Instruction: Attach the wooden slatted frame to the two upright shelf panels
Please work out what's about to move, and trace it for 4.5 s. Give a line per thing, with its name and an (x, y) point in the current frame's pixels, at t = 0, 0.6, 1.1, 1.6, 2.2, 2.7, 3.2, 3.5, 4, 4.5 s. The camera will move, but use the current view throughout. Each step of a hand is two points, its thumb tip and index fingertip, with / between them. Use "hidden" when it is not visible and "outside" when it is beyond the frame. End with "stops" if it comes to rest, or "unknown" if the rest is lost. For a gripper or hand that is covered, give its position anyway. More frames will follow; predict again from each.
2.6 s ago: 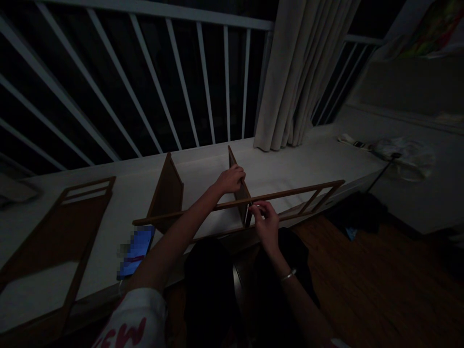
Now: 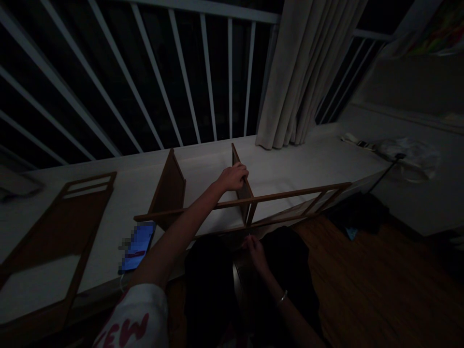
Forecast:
small metal hex key: (244, 244) (245, 237) (245, 238) (245, 237) (246, 236) stops

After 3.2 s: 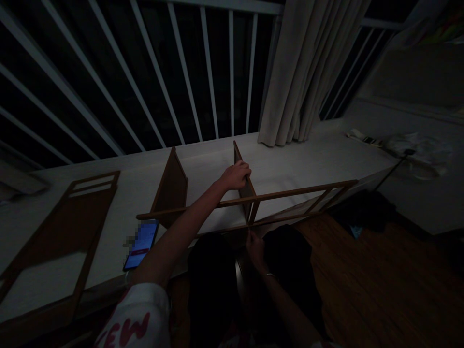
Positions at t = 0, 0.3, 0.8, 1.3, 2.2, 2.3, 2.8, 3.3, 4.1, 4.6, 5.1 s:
right hand: (249, 234)/(247, 234) (249, 234)/(247, 234) (250, 231)/(246, 234) (250, 232)/(247, 235) (252, 227)/(252, 226) (252, 228)/(252, 228) (250, 230)/(248, 233) (252, 229)/(250, 233) (251, 229)/(248, 234) (249, 229)/(250, 234) (252, 231)/(252, 236)

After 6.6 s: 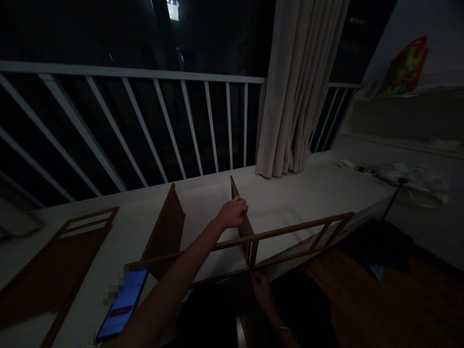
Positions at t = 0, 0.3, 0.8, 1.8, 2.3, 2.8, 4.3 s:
small metal hex key: (251, 274) hidden hidden hidden hidden hidden (146, 298)
left hand: (241, 215)/(245, 216) (241, 215)/(245, 216) (241, 216)/(246, 216) outside/(271, 326) unknown
right hand: (250, 272)/(248, 280) (249, 284)/(246, 295) (252, 282)/(246, 288) unknown

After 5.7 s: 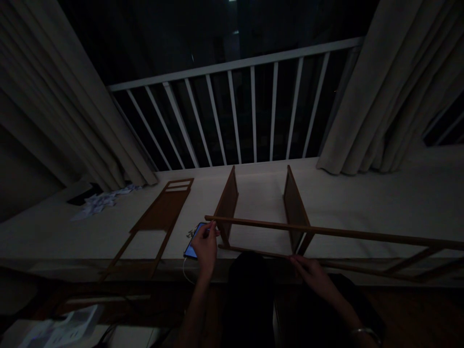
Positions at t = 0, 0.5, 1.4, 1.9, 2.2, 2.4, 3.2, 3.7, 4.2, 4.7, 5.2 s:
small metal hex key: (215, 226) (213, 226) (215, 225) (215, 225) (219, 226) (219, 227) hidden hidden hidden (221, 263) (223, 262)
right hand: (293, 263)/(289, 267) (293, 264)/(285, 257) (273, 226)/(276, 226) stops

